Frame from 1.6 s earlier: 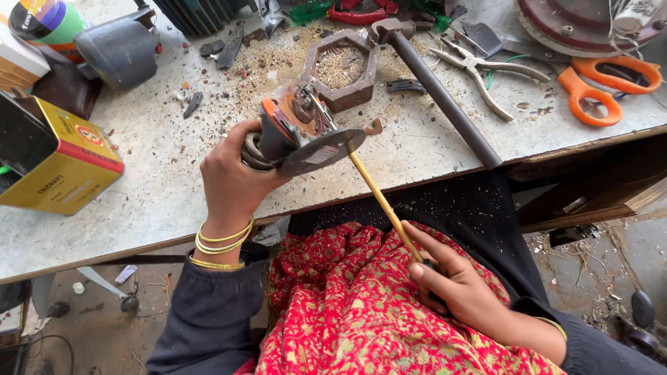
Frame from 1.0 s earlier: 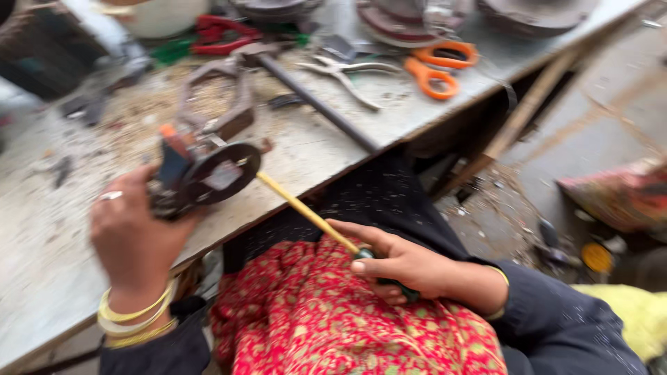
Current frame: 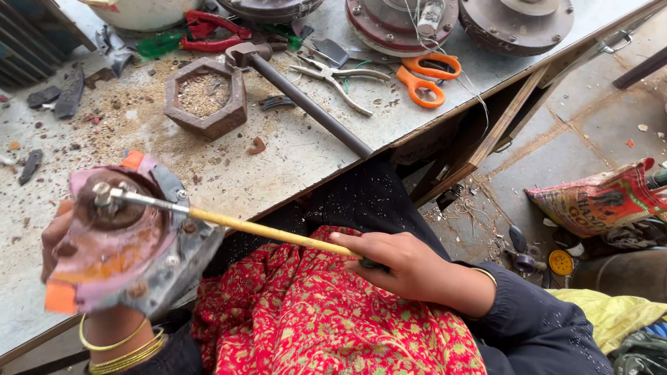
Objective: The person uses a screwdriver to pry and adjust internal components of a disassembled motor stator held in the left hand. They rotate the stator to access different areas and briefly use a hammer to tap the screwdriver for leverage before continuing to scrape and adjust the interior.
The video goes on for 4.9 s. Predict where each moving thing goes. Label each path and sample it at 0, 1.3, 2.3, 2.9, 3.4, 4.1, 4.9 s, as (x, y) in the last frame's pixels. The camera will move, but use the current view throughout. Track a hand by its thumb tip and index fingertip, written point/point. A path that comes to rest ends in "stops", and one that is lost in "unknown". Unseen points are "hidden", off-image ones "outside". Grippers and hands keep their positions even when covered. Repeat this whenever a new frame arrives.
metal stator assembly with coil and round black base: (130, 234) (208, 262) (221, 220) (203, 203) (186, 181) (220, 214) (191, 162)
long yellow screwdriver with green handle: (261, 230) (336, 225) (374, 191) (339, 209) (294, 226) (370, 175) (411, 111)
left hand: (115, 251)/(97, 214) (202, 261)/(173, 211) (188, 261)/(151, 200) (170, 218)/(129, 206) (168, 210)/(114, 198) (186, 262)/(152, 216) (186, 217)/(136, 194)
right hand: (351, 276)/(333, 235) (401, 246)/(390, 209) (430, 220)/(413, 179) (391, 251)/(370, 211) (341, 295)/(320, 254) (424, 174)/(409, 159) (448, 169)/(449, 139)

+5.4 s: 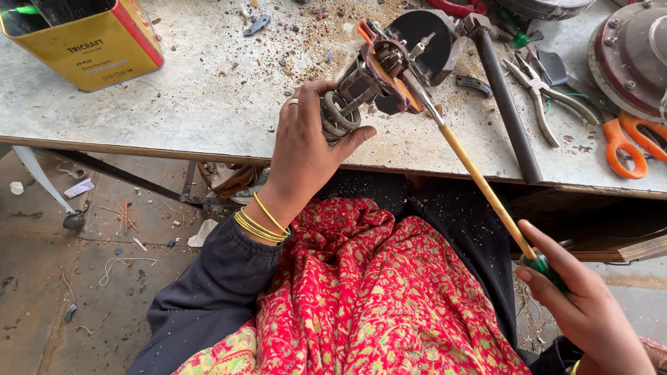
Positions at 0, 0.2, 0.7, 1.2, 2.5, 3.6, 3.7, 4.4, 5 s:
metal stator assembly with coil and round black base: (384, 75) (392, 80) (396, 86) (402, 76) (411, 92) (413, 94) (412, 92) (406, 96) (410, 105)
long yellow screwdriver with green handle: (488, 192) (487, 189) (484, 187) (471, 192) (480, 211) (456, 207) (458, 206) (483, 212) (472, 194)
left hand: (371, 134)/(333, 88) (376, 136)/(338, 94) (381, 139)/(343, 102) (382, 135)/(346, 90) (406, 163)/(380, 81) (405, 160)/(386, 77) (405, 161)/(385, 76) (392, 161)/(378, 84) (381, 174)/(384, 98)
right hand: (523, 278)/(529, 227) (511, 270)/(516, 221) (510, 269)/(519, 222) (497, 274)/(507, 219) (520, 309)/(511, 250) (473, 293)/(478, 249) (475, 292)/(480, 246) (510, 315)/(511, 253) (491, 240)/(502, 211)

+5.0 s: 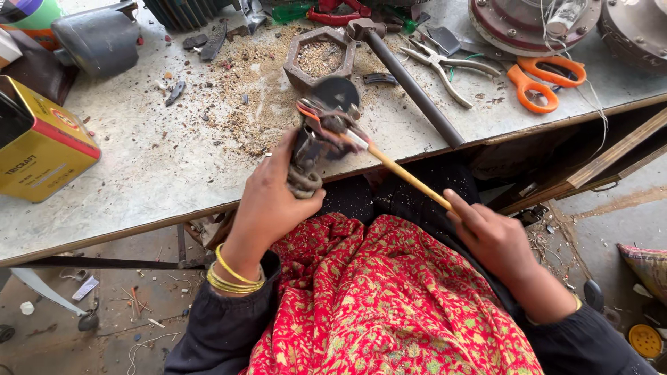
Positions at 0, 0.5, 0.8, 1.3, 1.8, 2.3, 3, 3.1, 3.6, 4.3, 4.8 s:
metal stator assembly with coil and round black base: (323, 130) (309, 128) (306, 138) (319, 158) (320, 158) (315, 173) (311, 165) (310, 150) (307, 136) (302, 113) (303, 151)
long yellow screwdriver with green handle: (419, 184) (427, 204) (440, 190) (441, 227) (430, 251) (419, 270) (445, 244) (435, 229) (390, 228) (368, 202) (403, 226)
left hand: (320, 198)/(299, 132) (311, 193)/(290, 147) (282, 184)/(265, 132) (283, 188)/(301, 136) (271, 140)/(289, 137) (275, 135)/(289, 146) (274, 126)/(284, 134) (271, 117)/(282, 125) (255, 95)/(268, 114) (248, 71)/(256, 107) (279, 116)/(284, 116)
right hand: (452, 220)/(448, 192) (464, 226)/(471, 191) (483, 241)/(488, 198) (505, 278)/(487, 230) (492, 307)/(478, 264) (494, 323)/(471, 278) (491, 294)/(472, 253) (492, 290)/(474, 250) (438, 286)/(424, 245) (398, 261)/(384, 230) (464, 268)/(434, 232)

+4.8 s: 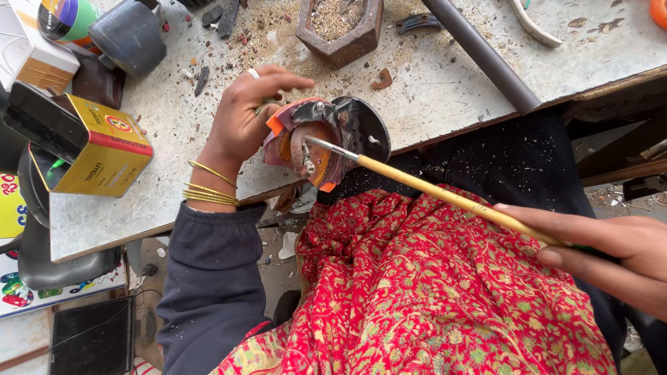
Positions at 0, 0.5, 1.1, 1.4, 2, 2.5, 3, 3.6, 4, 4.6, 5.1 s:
metal stator assembly with coil and round black base: (321, 138) (310, 90) (331, 62) (342, 68) (341, 50) (342, 58) (344, 74) (367, 107) (348, 84) (341, 91) (353, 95)
long yellow screwdriver with green handle: (459, 201) (414, 173) (439, 149) (492, 156) (455, 148) (427, 161) (497, 150) outside hidden hidden hidden
left hand: (277, 110)/(298, 95) (222, 65)/(245, 84) (299, 110)/(291, 54) (322, 133)/(308, 60) (325, 108)/(295, 55) (326, 106)/(296, 54) (333, 119)/(293, 72) (340, 138)/(317, 101) (326, 127)/(294, 87) (325, 137)/(291, 96) (334, 138)/(300, 97)
right hand: (541, 255)/(501, 207) (453, 228)/(437, 186) (480, 199)/(448, 172) (558, 235)/(501, 171) (496, 226)/(482, 157) (452, 246)/(449, 185) (564, 237)/(534, 157) outside outside (553, 227)/(548, 166) (574, 229)/(571, 174)

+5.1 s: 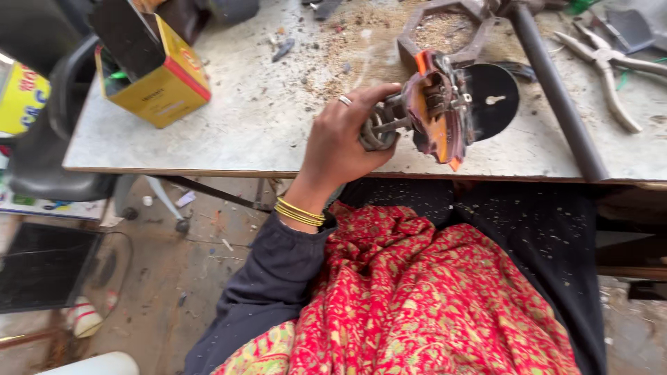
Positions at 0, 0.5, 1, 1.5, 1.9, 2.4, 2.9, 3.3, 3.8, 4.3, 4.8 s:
metal stator assembly with coil and round black base: (438, 109) (443, 111) (436, 92) (436, 91) (445, 107) (426, 87) (365, 53) (333, 49) (332, 50) (409, 72) (426, 94)
long yellow screwdriver with green handle: hidden hidden (555, 201) (545, 232) (550, 260) (509, 238) (425, 203) (392, 204) (395, 196) (551, 235) (573, 213)
left hand: (395, 140)/(393, 89) (397, 137)/(399, 85) (402, 133)/(391, 76) (404, 132)/(384, 82) (402, 141)/(392, 87) (401, 130)/(382, 83) (375, 107)/(326, 64) (363, 99)/(324, 70) (363, 99)/(330, 73) (392, 123)/(357, 77) (408, 141)/(380, 87)
right hand: (567, 304)/(581, 257) (581, 319)/(593, 274) (587, 328)/(589, 280) (588, 338)/(591, 276) (617, 368)/(609, 301) (546, 333)/(544, 274) (446, 310)/(456, 252) (407, 284)/(416, 231) (412, 269)/(420, 221) (607, 346)/(596, 276) (616, 330)/(619, 257)

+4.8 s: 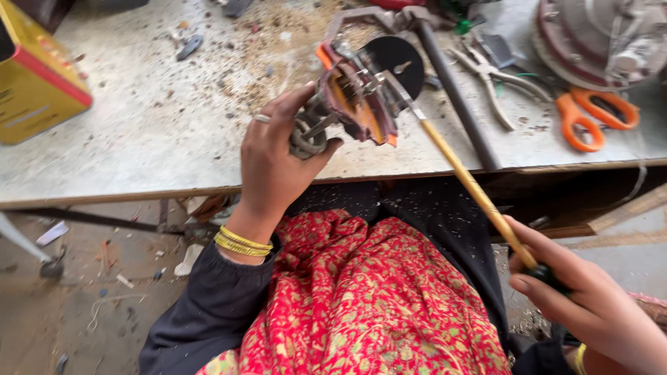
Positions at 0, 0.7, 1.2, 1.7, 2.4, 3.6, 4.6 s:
metal stator assembly with coil and round black base: (354, 96) (367, 108) (341, 106) (348, 118) (341, 116) (334, 135) (336, 102)
long yellow screwdriver with green handle: (479, 196) (479, 205) (478, 213) (466, 225) (461, 231) (439, 242) (441, 223)
left hand: (341, 142)/(311, 89) (345, 169)/(321, 84) (319, 144)/(306, 80) (326, 109)/(315, 81) (318, 80)/(306, 84) (324, 87)/(303, 93) (320, 58)/(297, 75)
right hand: (522, 287)/(515, 227) (511, 277)/(509, 216) (523, 287)/(514, 228) (514, 296)/(499, 234) (511, 302)/(501, 244) (502, 299)/(477, 254) (490, 288)/(478, 238)

